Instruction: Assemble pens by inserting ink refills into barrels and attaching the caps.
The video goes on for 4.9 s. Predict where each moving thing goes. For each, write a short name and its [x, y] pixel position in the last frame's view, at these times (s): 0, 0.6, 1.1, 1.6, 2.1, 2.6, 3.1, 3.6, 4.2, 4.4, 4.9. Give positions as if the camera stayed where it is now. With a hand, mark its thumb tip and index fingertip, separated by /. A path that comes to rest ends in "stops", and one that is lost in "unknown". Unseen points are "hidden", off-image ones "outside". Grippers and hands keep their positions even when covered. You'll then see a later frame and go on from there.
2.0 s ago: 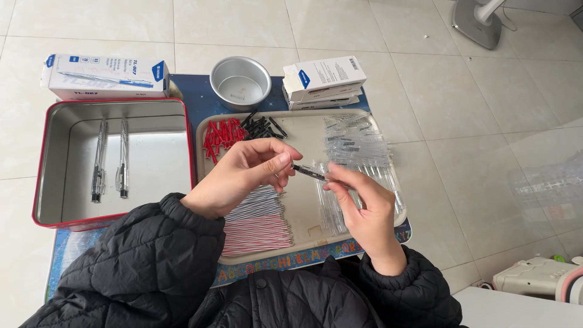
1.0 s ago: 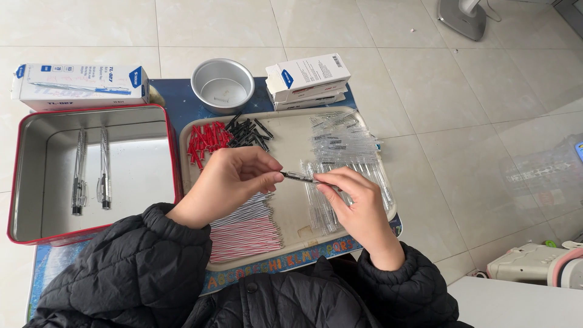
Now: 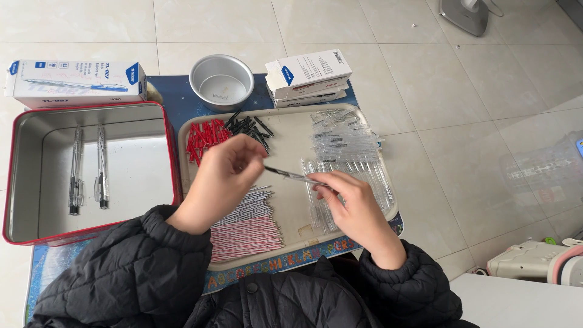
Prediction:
clear pen barrel: [315, 182] [316, 156] [318, 137] [297, 154] [331, 88] [309, 95] [309, 100] [311, 97] [305, 98] [312, 89] [368, 103]
black pen plunger cap: [271, 169] [249, 149] [234, 144] [237, 155] [192, 133] [202, 128] [204, 131] [206, 134] [206, 138] [206, 137] [224, 146]
striped ink refill: [290, 175] [281, 169] [281, 152] [275, 162] [244, 129] [253, 125] [255, 127] [255, 129] [255, 133] [255, 131] [278, 145]
small metal spring: hidden hidden hidden hidden hidden hidden hidden hidden hidden [308, 116] [323, 142]
left hand: [258, 159]/[265, 157] [243, 137]/[268, 164] [261, 156]/[230, 167] [261, 161]/[237, 177] [222, 133]/[199, 157] [229, 131]/[200, 151] [232, 134]/[198, 153] [233, 135]/[198, 155] [235, 138]/[198, 158] [232, 137]/[200, 158] [251, 148]/[213, 166]
right hand: [322, 186]/[307, 177] [313, 149]/[298, 154] [357, 124]/[331, 123] [285, 158]/[296, 172] [324, 111]/[323, 107] [307, 114]/[312, 112] [307, 124]/[311, 123] [307, 126]/[308, 123] [310, 125]/[309, 123] [312, 117]/[311, 118] [335, 145]/[329, 140]

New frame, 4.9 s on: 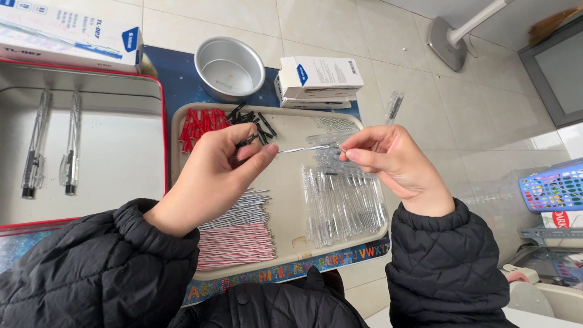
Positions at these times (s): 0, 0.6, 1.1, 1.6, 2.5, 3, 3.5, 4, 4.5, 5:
clear pen barrel: [390, 120] [383, 132] [374, 148] [351, 152] [337, 180] [359, 178] [347, 185] [340, 186] [345, 187] [345, 188]
black pen plunger cap: [248, 140] [265, 157] [269, 157] [251, 136] [297, 170] [302, 143] [314, 179] [310, 179] stops
striped ink refill: [305, 149] [308, 168] [307, 171] [304, 148] hidden hidden hidden hidden hidden hidden
small metal spring: [338, 150] [332, 167] [320, 171] hidden hidden hidden hidden hidden hidden hidden
left hand: [274, 147]/[233, 160] [282, 164]/[245, 173] [289, 165]/[250, 174] [277, 144]/[234, 158] [305, 184]/[292, 172] [279, 147]/[284, 152] [302, 173]/[291, 184] [299, 175]/[288, 177] [297, 160]/[278, 180] [297, 166]/[278, 182]
right hand: [349, 155]/[344, 150] [342, 169]/[338, 161] [328, 178]/[325, 169] [355, 160]/[336, 142] [317, 181]/[301, 163] [357, 188]/[354, 182] [337, 188]/[334, 177] [333, 188]/[332, 177] stops

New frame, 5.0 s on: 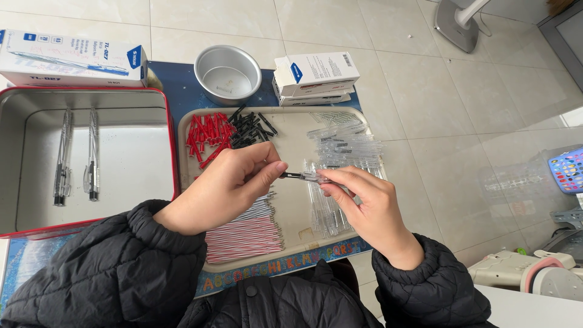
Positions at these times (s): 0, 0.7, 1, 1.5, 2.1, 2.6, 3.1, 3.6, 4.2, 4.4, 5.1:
clear pen barrel: [335, 183] [334, 186] [331, 190] [334, 190] [337, 195] [331, 202] [59, 158] [86, 183] [114, 176] stops
black pen plunger cap: [293, 176] [295, 180] [307, 187] [313, 184] [316, 191] [312, 198] [43, 195] [79, 198] [113, 201] stops
left hand: [283, 165]/[266, 182] [284, 165]/[311, 170] [291, 176]/[316, 176] [292, 165]/[298, 186] [300, 180]/[306, 195] [297, 194]/[298, 194] [54, 204]/[41, 221] [80, 222]/[67, 231] [196, 220]/[207, 228] [203, 220]/[210, 218] [184, 226]/[207, 221]
right hand: [323, 187]/[319, 173] [323, 188]/[318, 175] [318, 193]/[316, 179] [325, 195]/[332, 179] [327, 197]/[334, 182] [328, 200]/[334, 179] [347, 197]/[359, 177] [340, 201]/[342, 192] [337, 207]/[337, 200] [342, 192]/[339, 187] [315, 226]/[327, 234]

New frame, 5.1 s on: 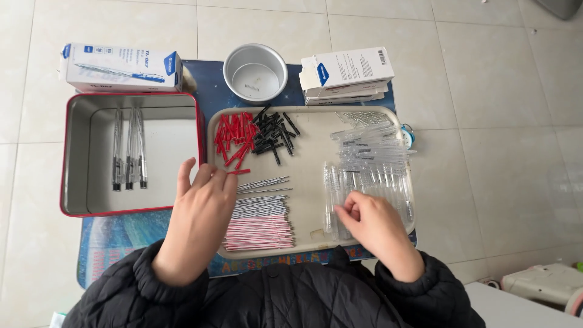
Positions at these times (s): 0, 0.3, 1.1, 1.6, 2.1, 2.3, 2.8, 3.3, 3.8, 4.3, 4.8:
clear pen barrel: [341, 208] [373, 208] [358, 200] [373, 195] [364, 192] [357, 187] [347, 183] [342, 146] [337, 152] [333, 144] [337, 151]
striped ink refill: [248, 194] [302, 198] [324, 209] hidden hidden hidden hidden hidden hidden hidden hidden
black pen plunger cap: hidden hidden hidden hidden hidden hidden [279, 143] [287, 150] [289, 147] [283, 147] [292, 160]
left hand: [204, 198]/[225, 195] [262, 218]/[248, 226] [299, 221]/[304, 212] [265, 167]/[272, 180] [273, 164]/[274, 181] [285, 164]/[282, 177] [279, 157]/[281, 166] [282, 152]/[282, 145] [279, 149]/[282, 144] [275, 157]/[274, 139] [275, 170]/[282, 158]
right hand: [338, 211]/[350, 220] [370, 200]/[370, 206] [357, 197]/[349, 201] [378, 187]/[374, 191] [372, 185]/[366, 186] [365, 183]/[357, 184] [356, 180]/[348, 185] [353, 145]/[343, 143] [336, 151]/[332, 152] [327, 137]/[325, 149] [332, 145]/[331, 158]

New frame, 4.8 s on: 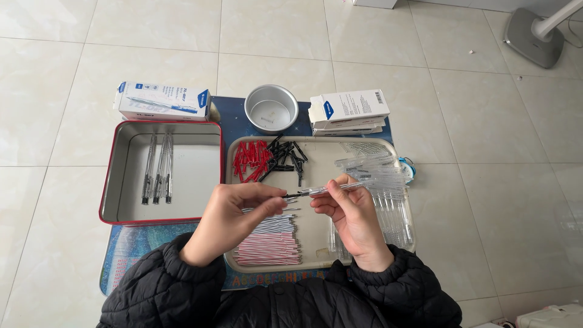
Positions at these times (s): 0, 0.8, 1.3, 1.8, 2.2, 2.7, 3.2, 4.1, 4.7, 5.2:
clear pen barrel: [160, 169] [160, 169] [160, 169] [160, 169] [160, 169] [160, 169] [160, 169] [160, 169] [140, 147] [132, 164]
clear pen barrel: [335, 188] [326, 185] [329, 181] [327, 157] [321, 151] [325, 184] [322, 164] [174, 152] [154, 148] [148, 164]
black pen plunger cap: [294, 195] [284, 184] [296, 183] [293, 164] [288, 155] [301, 189] [300, 174] hidden hidden [141, 185]
clear pen with black top: [148, 169] [148, 169] [148, 169] [148, 169] [148, 169] [148, 169] [148, 169] [148, 169] [130, 146] [124, 163]
clear pen with black top: [169, 169] [169, 169] [169, 169] [169, 169] [169, 169] [169, 169] [169, 169] [169, 169] [145, 147] [137, 164]
left hand: [279, 203]/[286, 193] [267, 191]/[273, 184] [279, 188]/[286, 182] [280, 169]/[288, 164] [286, 168]/[289, 153] [288, 196]/[298, 183] [288, 184]/[291, 173] [168, 185]/[156, 190] [150, 165]/[132, 183] [247, 199]/[252, 196]
right hand: [330, 182]/[330, 194] [333, 181]/[323, 183] [335, 180]/[326, 179] [328, 153]/[319, 156] [319, 147]/[311, 150] [320, 183]/[314, 184] [315, 165]/[312, 166] [348, 183]/[346, 162] [357, 178]/[354, 170] [346, 202]/[344, 198]

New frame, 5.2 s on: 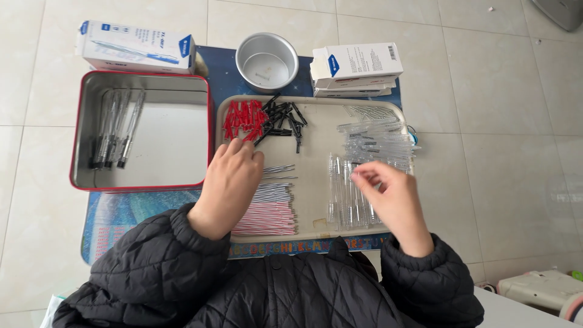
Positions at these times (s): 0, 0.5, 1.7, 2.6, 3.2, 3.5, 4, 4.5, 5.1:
clear pen barrel: [332, 189] [329, 187] [350, 171] [356, 166] [355, 172] [350, 172] [355, 172] [351, 171] [354, 178]
striped ink refill: hidden [270, 180] [329, 178] hidden hidden hidden hidden hidden hidden
black pen plunger cap: hidden hidden hidden [299, 141] [307, 136] [316, 184] [324, 177] [325, 179] [328, 183]
left hand: [247, 170]/[252, 167] [240, 173]/[246, 169] [303, 188]/[305, 189] [288, 153]/[293, 140] [299, 148]/[304, 133] [316, 191]/[319, 187] [307, 177]/[311, 186] [310, 187]/[312, 169] [318, 190]/[318, 175]
right hand: [355, 177]/[353, 172] [323, 197]/[334, 200] [358, 166]/[352, 164] [364, 167]/[350, 163] [358, 168]/[345, 168] [356, 167]/[349, 171] [351, 168]/[346, 171] [357, 168]/[348, 170] [346, 175]/[336, 179]

